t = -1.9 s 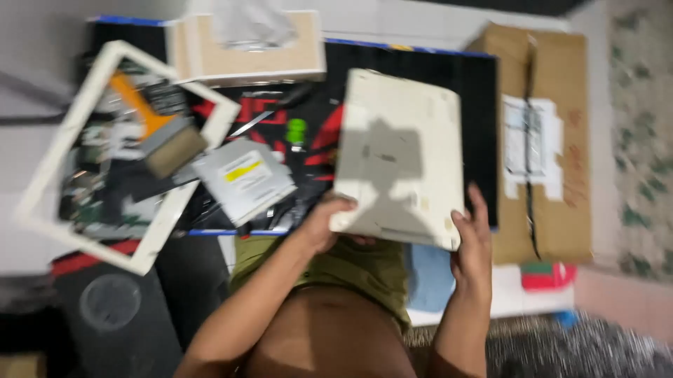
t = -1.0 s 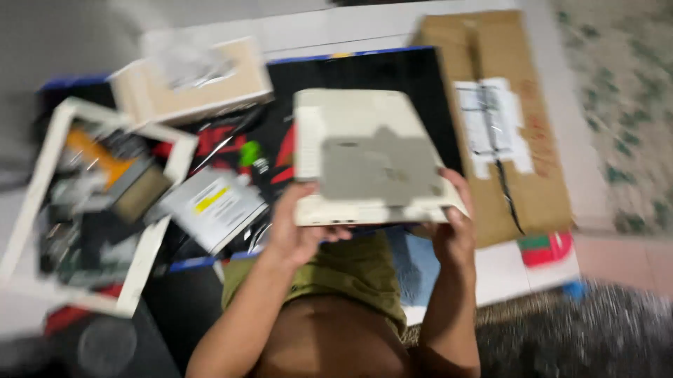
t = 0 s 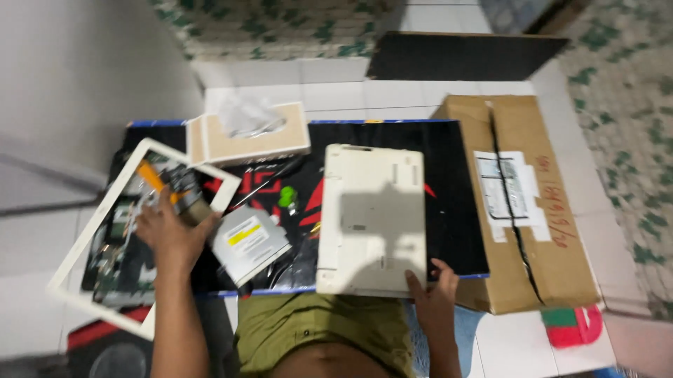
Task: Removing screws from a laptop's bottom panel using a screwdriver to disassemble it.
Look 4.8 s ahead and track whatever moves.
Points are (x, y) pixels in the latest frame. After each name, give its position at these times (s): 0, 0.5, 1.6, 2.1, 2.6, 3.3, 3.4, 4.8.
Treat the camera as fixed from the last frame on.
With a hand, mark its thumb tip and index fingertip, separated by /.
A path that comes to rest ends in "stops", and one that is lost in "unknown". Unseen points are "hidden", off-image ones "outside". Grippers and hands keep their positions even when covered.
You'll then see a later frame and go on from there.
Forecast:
white laptop base: (372, 220) (376, 220) (376, 220) (374, 218) (390, 213) stops
orange-handled paintbrush: (177, 196) (169, 200) hidden (435, 294) (481, 285) (434, 337) (434, 335) (430, 309)
left hand: (217, 216)/(164, 188) (197, 217)/(164, 195) (334, 287)/(346, 285) (343, 307)/(330, 265) (361, 271)/(343, 250) (381, 287)/(357, 262) (383, 286)/(356, 263) (388, 295)/(367, 272)
right hand: (411, 274)/(432, 261) (412, 273)/(432, 257) (390, 325)/(404, 342) (416, 289)/(416, 301) (450, 278)/(455, 285) outside/(452, 339) outside/(453, 341) (423, 335)/(429, 312)

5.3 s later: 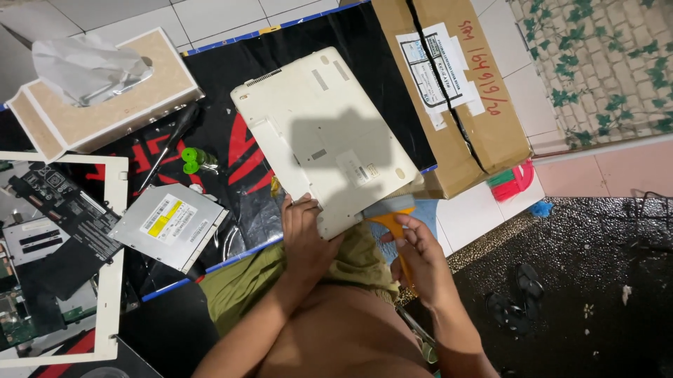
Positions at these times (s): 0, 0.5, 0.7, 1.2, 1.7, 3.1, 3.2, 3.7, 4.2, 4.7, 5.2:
white laptop base: (324, 141) (324, 140) (322, 139) (319, 140) (320, 140) (311, 140) (312, 140) (312, 139) (303, 141) (301, 143) (298, 143)
orange-handled paintbrush: (391, 218) (400, 213) (385, 219) (387, 219) (393, 213) (382, 230) (390, 217) (378, 233) (414, 206) (420, 142) (381, 124)
left hand: (347, 224)/(320, 211) (338, 223)/(320, 213) (337, 221)/(317, 212) (335, 224)/(315, 213) (338, 226)/(316, 211) (329, 224)/(306, 210) (326, 225)/(308, 210) (330, 226)/(307, 209) (308, 221)/(292, 209) (294, 230)/(283, 213) (292, 232)/(278, 213)
right hand: (401, 239)/(394, 220) (411, 236)/(407, 212) (398, 241)/(389, 223) (406, 243)/(393, 230) (407, 237)/(404, 219) (416, 252)/(408, 257) (410, 239)/(407, 240) (402, 254)/(397, 256) (435, 237)/(435, 228) (439, 169)/(443, 154) (393, 146)/(401, 135)

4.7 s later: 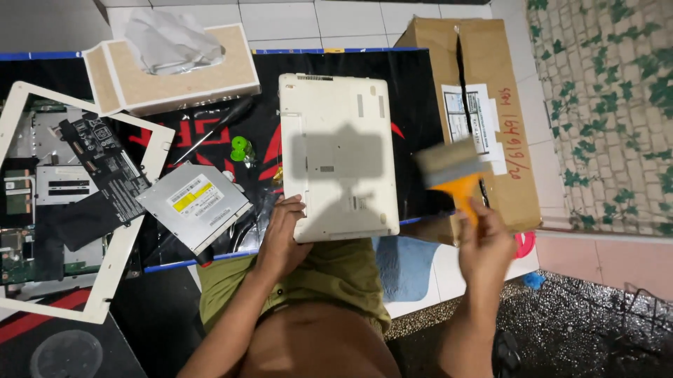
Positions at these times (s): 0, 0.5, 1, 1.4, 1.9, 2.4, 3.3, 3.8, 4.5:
orange-handled paintbrush: (459, 184) (420, 158) (410, 151) stops
silver optical drive: (196, 205) (196, 205) (196, 205) (199, 203) (201, 201) (212, 224) (355, 267) (370, 262) (365, 271)
left hand: (309, 238)/(304, 219) (307, 239)/(300, 218) (297, 250)/(294, 228) (187, 230)/(148, 229) (177, 221)/(155, 214) (177, 244)/(185, 221) (337, 274)/(327, 260) (367, 264)/(373, 258) (360, 258)/(359, 265)
right hand: (466, 214)/(473, 201) (422, 182)/(432, 174) (405, 179)/(410, 168) (404, 184)/(410, 171) (403, 182)/(409, 171) (403, 182)/(410, 171) (379, 287)/(375, 274) (373, 304)/(376, 301) (394, 274)/(385, 261)

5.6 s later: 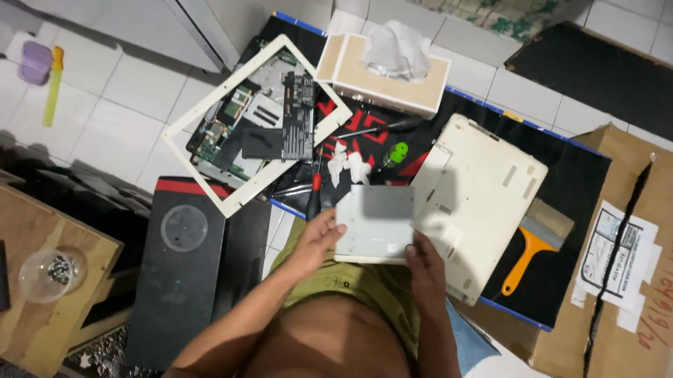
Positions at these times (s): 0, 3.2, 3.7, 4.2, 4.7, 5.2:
silver optical drive: (374, 224) (281, 129) stops
left hand: (344, 226)/(351, 210) (320, 258)/(327, 248) (320, 259)/(328, 248) (321, 258)/(329, 247) (326, 250)/(315, 260) (326, 251)/(319, 258)

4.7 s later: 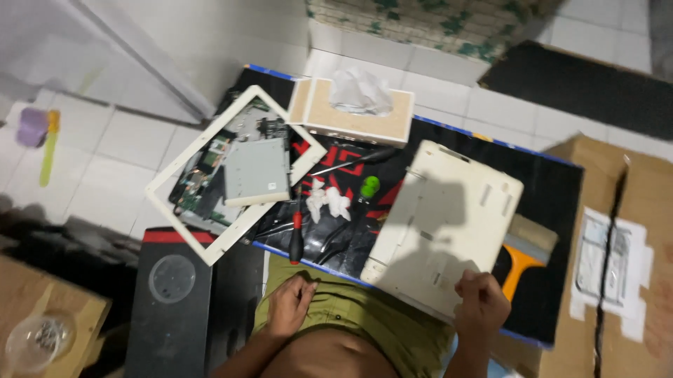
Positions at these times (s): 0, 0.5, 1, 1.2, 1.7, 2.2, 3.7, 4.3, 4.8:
left hand: (314, 285)/(304, 295) (314, 285)/(308, 293) (317, 285)/(312, 291) (317, 285)/(311, 289) (320, 285)/(316, 290) (318, 285)/(313, 291) (287, 300)/(282, 307) (277, 360)/(265, 340) (270, 377)/(266, 368)
right hand: (470, 274)/(463, 292) (475, 337)/(474, 328) (444, 325)/(449, 334) (447, 326)/(448, 338) (447, 328)/(448, 341) (446, 332)/(449, 338) (448, 333)/(445, 339) (448, 332)/(446, 338) (445, 322)/(446, 337)

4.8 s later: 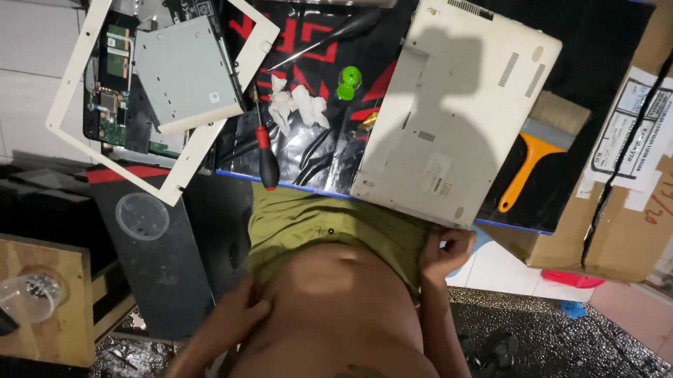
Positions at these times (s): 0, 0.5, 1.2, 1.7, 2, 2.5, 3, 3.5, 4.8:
left hand: (270, 302)/(265, 290) (249, 264)/(248, 266) (124, 283)/(127, 279) (131, 275)/(130, 272) (131, 267)/(131, 266) (112, 248)/(116, 244) (106, 208)/(104, 196) (95, 208)/(94, 202) (329, 218)/(329, 214)
right hand: (442, 229)/(443, 243) (472, 240)/(466, 248) (462, 222)/(459, 238) (456, 218)/(459, 239) (460, 224)/(465, 237) (464, 227)/(464, 241) (463, 217)/(466, 236) (464, 215)/(465, 235) (456, 226)/(457, 229)

